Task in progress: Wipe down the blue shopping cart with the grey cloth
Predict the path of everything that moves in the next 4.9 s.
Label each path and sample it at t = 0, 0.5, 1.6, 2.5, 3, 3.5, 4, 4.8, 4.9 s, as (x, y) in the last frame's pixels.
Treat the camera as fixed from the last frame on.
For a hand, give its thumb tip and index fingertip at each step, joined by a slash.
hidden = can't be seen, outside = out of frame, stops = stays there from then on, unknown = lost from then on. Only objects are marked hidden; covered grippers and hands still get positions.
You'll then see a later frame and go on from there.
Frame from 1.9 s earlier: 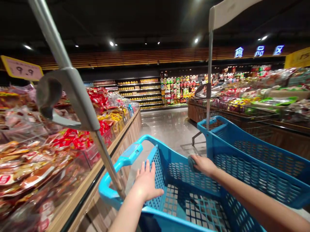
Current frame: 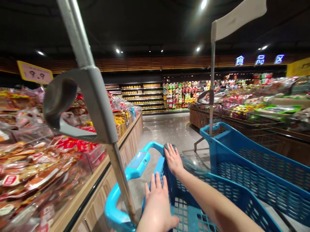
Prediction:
blue shopping cart: (191, 206) (196, 211) (210, 218) (191, 229) (189, 216) (188, 213) (188, 217) (175, 221) (176, 228)
grey cloth: (169, 150) (185, 158) (214, 174) outside outside outside outside outside outside
left hand: (178, 222)/(163, 176) (176, 208)/(167, 171) (177, 196)/(170, 167) outside/(199, 200) (188, 210)/(181, 185) (183, 211)/(179, 184) (185, 226)/(182, 190) (157, 209)/(158, 181) (159, 217)/(158, 187)
right hand: (172, 157)/(166, 148) (192, 173)/(184, 169) (227, 182)/(214, 171) outside outside outside outside/(257, 219) outside outside

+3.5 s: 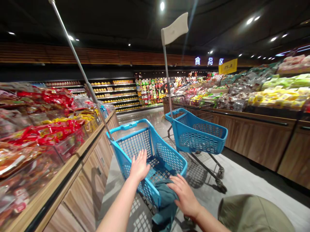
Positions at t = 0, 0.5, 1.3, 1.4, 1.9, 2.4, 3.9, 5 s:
blue shopping cart: (151, 164) (151, 166) (143, 172) (143, 173) (146, 170) (153, 165) (158, 166) (156, 167)
grey cloth: (165, 203) (190, 162) (171, 187) (170, 187) (168, 153) (151, 189) (182, 138) (202, 124)
left hand: (148, 164)/(145, 150) (149, 171)/(147, 152) (129, 169)/(130, 152) (131, 171)/(129, 155) (135, 178)/(129, 166) (130, 173)/(124, 163) (134, 168)/(128, 159) (133, 164)/(128, 157)
right hand: (177, 200)/(166, 187) (189, 166)/(187, 152) (176, 181)/(172, 168) (177, 179)/(173, 168) (164, 147)/(163, 145) (160, 176)/(158, 173) (179, 142)/(178, 141) (202, 118)/(200, 114)

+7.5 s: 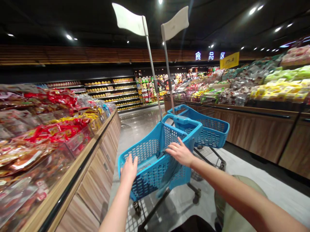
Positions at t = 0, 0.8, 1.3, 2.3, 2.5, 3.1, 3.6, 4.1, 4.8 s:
blue shopping cart: (157, 161) (160, 160) (159, 159) (157, 160) (154, 158) (153, 158) (154, 158) (155, 158) (155, 153)
grey cloth: (170, 169) (183, 115) (182, 141) (174, 147) (162, 155) (173, 143) (171, 140) (176, 145) (181, 149)
left hand: (136, 157)/(131, 154) (142, 157)/(137, 155) (146, 158)/(141, 154) (147, 159)/(141, 154) (145, 159)/(139, 154) (149, 161)/(143, 153) unknown
right hand: (172, 154)/(166, 152) (189, 98)/(192, 94) (180, 147)/(176, 140) (170, 152)/(169, 142) (165, 158)/(161, 152) (173, 144)/(169, 141) (174, 137)/(172, 136) (180, 141)/(177, 137) (179, 154)/(174, 151)

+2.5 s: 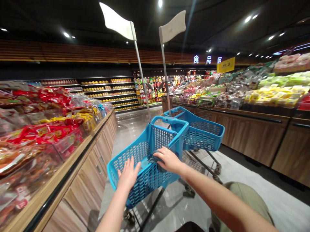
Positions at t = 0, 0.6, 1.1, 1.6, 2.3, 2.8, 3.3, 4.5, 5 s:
blue shopping cart: (148, 161) (147, 161) (148, 161) (149, 161) (149, 156) (146, 159) (141, 161) hidden (141, 161)
grey cloth: (156, 159) (167, 145) (166, 143) (171, 148) (175, 152) (168, 155) (165, 156) (175, 136) (178, 143)
right hand: (159, 161)/(154, 155) (168, 147)/(164, 143) (169, 140)/(167, 138) (175, 144)/(172, 140) (173, 157)/(169, 154) (167, 157)/(164, 153) (162, 160)/(159, 156) (169, 142)/(169, 136) (181, 148)/(181, 142)

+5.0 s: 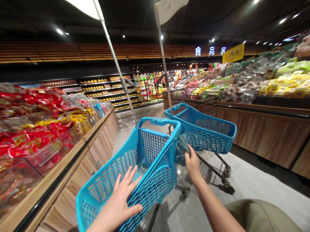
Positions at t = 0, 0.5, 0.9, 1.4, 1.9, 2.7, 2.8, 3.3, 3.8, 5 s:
blue shopping cart: (136, 175) (135, 175) (135, 176) (136, 175) (136, 174) (133, 174) (134, 174) (130, 175) (129, 172) (138, 166)
grey cloth: (182, 148) (179, 174) (179, 149) (172, 157) (173, 157) (170, 160) (172, 163) (168, 144) (167, 163) hidden
left hand: (142, 209)/(142, 176) (144, 206)/(144, 174) (139, 210)/(140, 177) (141, 212)/(142, 177) (142, 215)/(143, 177) (144, 210)/(144, 174) (143, 207)/(144, 176) (155, 169)/(148, 158) (153, 173)/(148, 160) (156, 174)/(154, 158)
right hand: (186, 155)/(186, 147) (179, 182)/(175, 179) (182, 154)/(180, 144) (171, 164)/(172, 149) (174, 164)/(176, 154) (171, 162)/(173, 152) (174, 165)/(175, 156) (172, 144)/(173, 136) (171, 162)/(170, 155) unknown

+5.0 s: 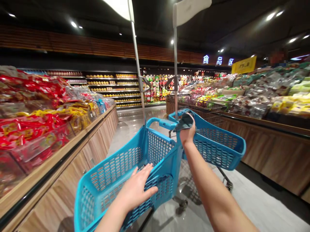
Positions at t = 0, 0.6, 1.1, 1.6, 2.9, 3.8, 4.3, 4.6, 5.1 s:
blue shopping cart: (136, 177) (132, 184) (135, 184) (138, 186) (160, 181) (152, 191) (145, 187) (151, 185) (151, 198)
grey cloth: hidden (187, 160) (193, 156) (192, 146) (160, 212) (167, 201) (167, 215) (179, 216) (195, 220)
left hand: (157, 190)/(155, 169) (146, 205)/(149, 178) (155, 205)/(155, 176) (158, 209)/(156, 179) (134, 215)/(132, 214) outside/(128, 213) outside/(132, 227) outside outside/(154, 212)

